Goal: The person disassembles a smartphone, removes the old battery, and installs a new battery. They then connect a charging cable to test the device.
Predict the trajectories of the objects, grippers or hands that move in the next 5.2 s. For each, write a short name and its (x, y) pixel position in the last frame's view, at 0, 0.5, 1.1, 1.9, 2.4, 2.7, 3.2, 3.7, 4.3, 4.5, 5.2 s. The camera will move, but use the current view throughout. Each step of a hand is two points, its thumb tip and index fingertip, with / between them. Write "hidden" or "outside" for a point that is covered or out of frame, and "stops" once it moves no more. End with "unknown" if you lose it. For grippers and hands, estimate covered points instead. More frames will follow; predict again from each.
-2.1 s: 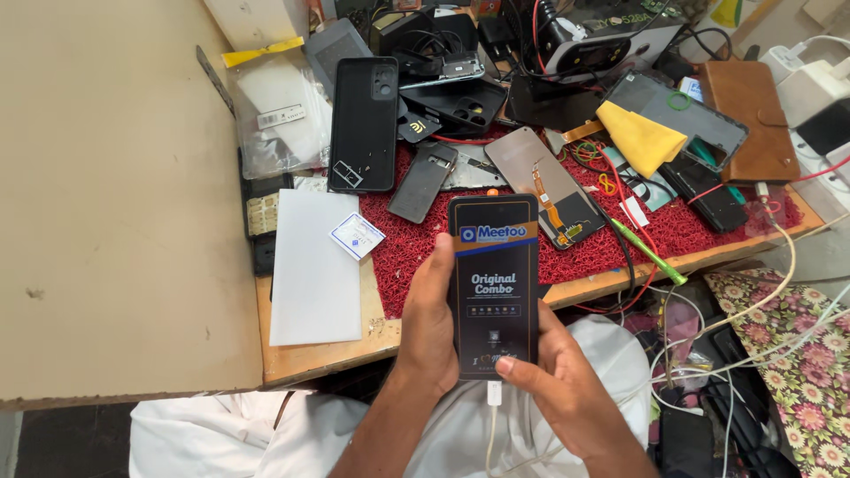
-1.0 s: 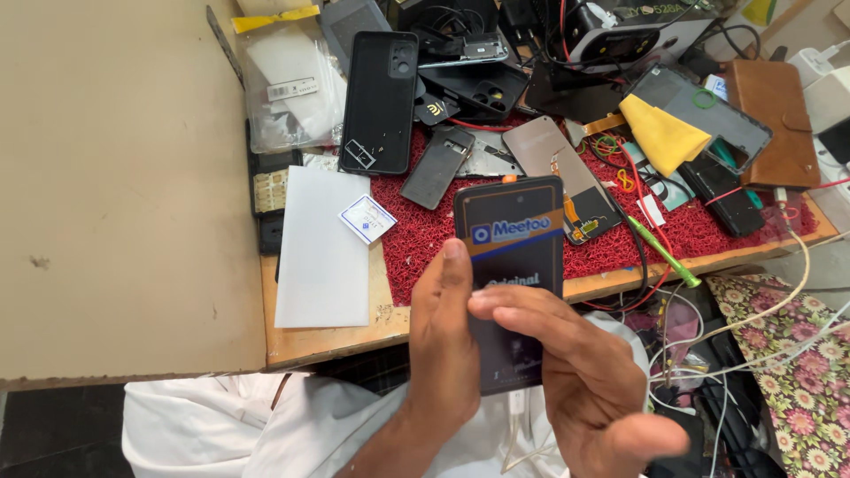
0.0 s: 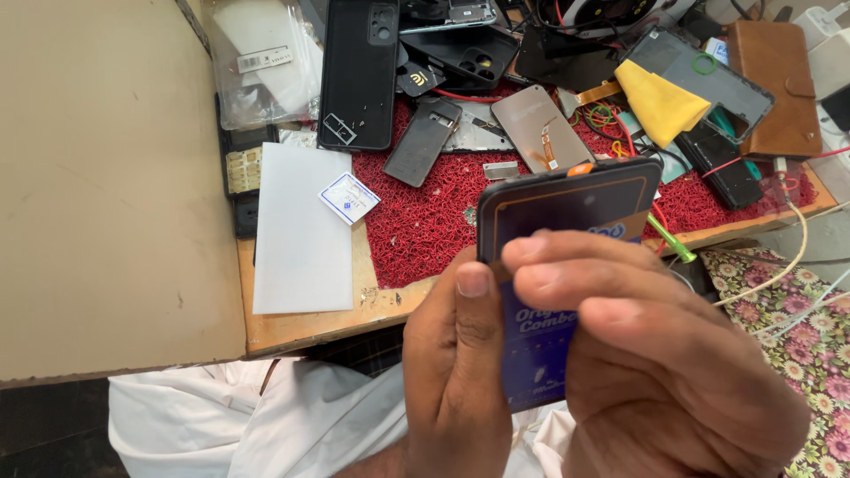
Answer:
black smartphone with Meetoo screen film: (560, 292) (537, 283) (500, 242) (548, 258) (607, 225) (669, 196) (707, 182) (793, 180) (587, 243) (587, 256) (588, 257)
white charging cable: (515, 425) (520, 440) (521, 380) (554, 389) (588, 355) (632, 327) (660, 310) (723, 310) (575, 362) (564, 372) (551, 367)
left hand: (462, 280)/(531, 272) (443, 249)/(511, 254) (432, 197)/(493, 196) (489, 201)/(548, 205) (551, 181)/(596, 188) (558, 203)/(586, 209) (554, 223)/(562, 232) (560, 228)/(575, 239) (590, 221)/(607, 204) (589, 237)/(610, 211) (590, 245)/(591, 213)
right hand: (663, 443)/(596, 296) (792, 458)/(570, 300) (562, 264)/(546, 240) (598, 251)/(582, 228) (663, 211)/(644, 196) (731, 183)/(715, 171) (769, 169)/(755, 158) outside (636, 242)/(622, 228) (631, 250)/(615, 248) (640, 273)/(621, 264)

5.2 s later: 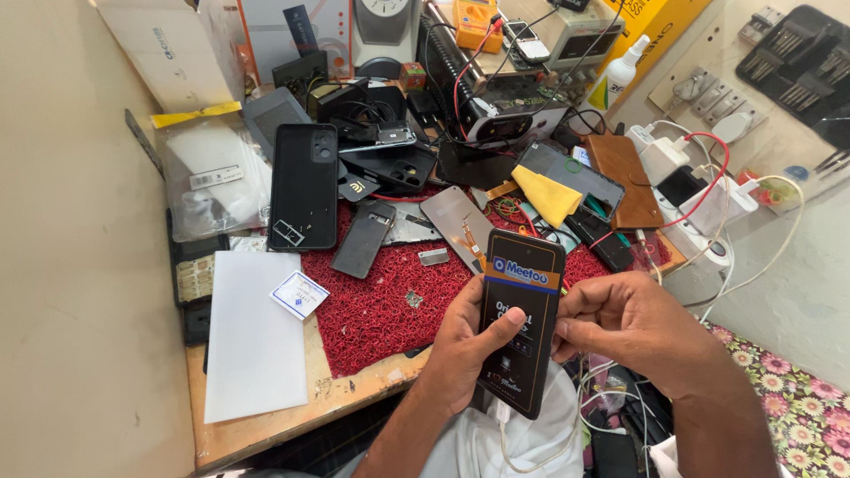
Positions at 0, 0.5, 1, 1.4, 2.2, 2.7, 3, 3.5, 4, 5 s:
black smartphone with Meetoo screen film: (519, 323) (522, 327) (505, 308) (488, 296) (490, 305) (501, 332) (492, 341) (492, 342) (497, 344) (469, 277)
white charging cable: (503, 434) (504, 439) (525, 423) (525, 421) (523, 417) (516, 453) (495, 462) (479, 457) (483, 461) (508, 389)
left hand: (518, 312)/(515, 283) (523, 316)/(520, 284) (468, 286)/(497, 275) (432, 276)/(484, 265) (433, 284)/(483, 271) (507, 325)/(502, 288) (493, 334)/(499, 295) (496, 342)/(497, 295) (502, 346)/(505, 292) (475, 269)/(462, 251)
right hand: (563, 332)/(547, 325) (566, 333)/(549, 328) (556, 291)/(534, 299) (483, 395)/(502, 326) (606, 346)/(571, 307) (560, 324)/(545, 313) (538, 338)/(526, 335) (530, 352)/(528, 354) (536, 355)/(533, 355) (498, 344)/(487, 332)

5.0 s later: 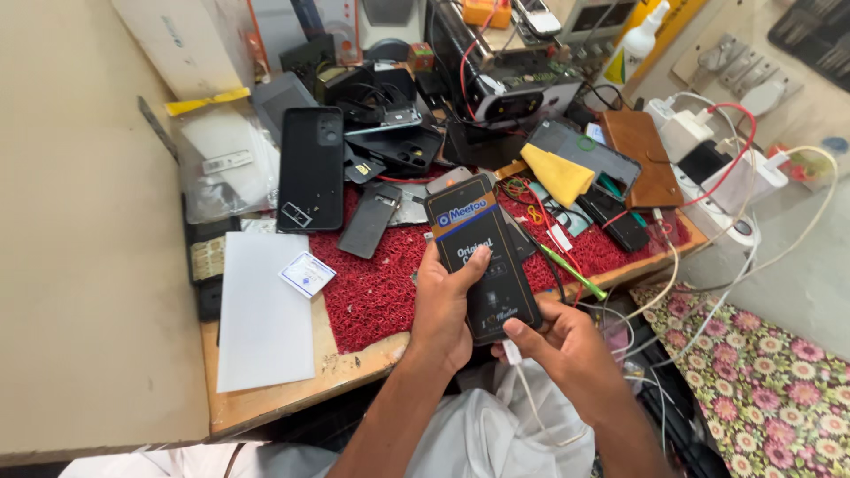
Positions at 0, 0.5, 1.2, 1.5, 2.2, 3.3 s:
black smartphone with Meetoo screen film: (481, 260) (468, 222) (519, 243) (528, 241) (540, 245) (501, 285)
white charging cable: (519, 372) (525, 317) (557, 352) (558, 350) (569, 352) hidden
left hand: (486, 252)/(473, 234) (473, 213)/(455, 190) (518, 231)/(513, 211) (473, 220)/(511, 209) (483, 221)/(522, 212) (419, 228)/(476, 273)
right hand: (510, 327)/(500, 316) (509, 309)/(503, 313) (542, 280)/(534, 262) (547, 280)/(540, 261) (554, 275)/(548, 252) (556, 325)/(542, 286)

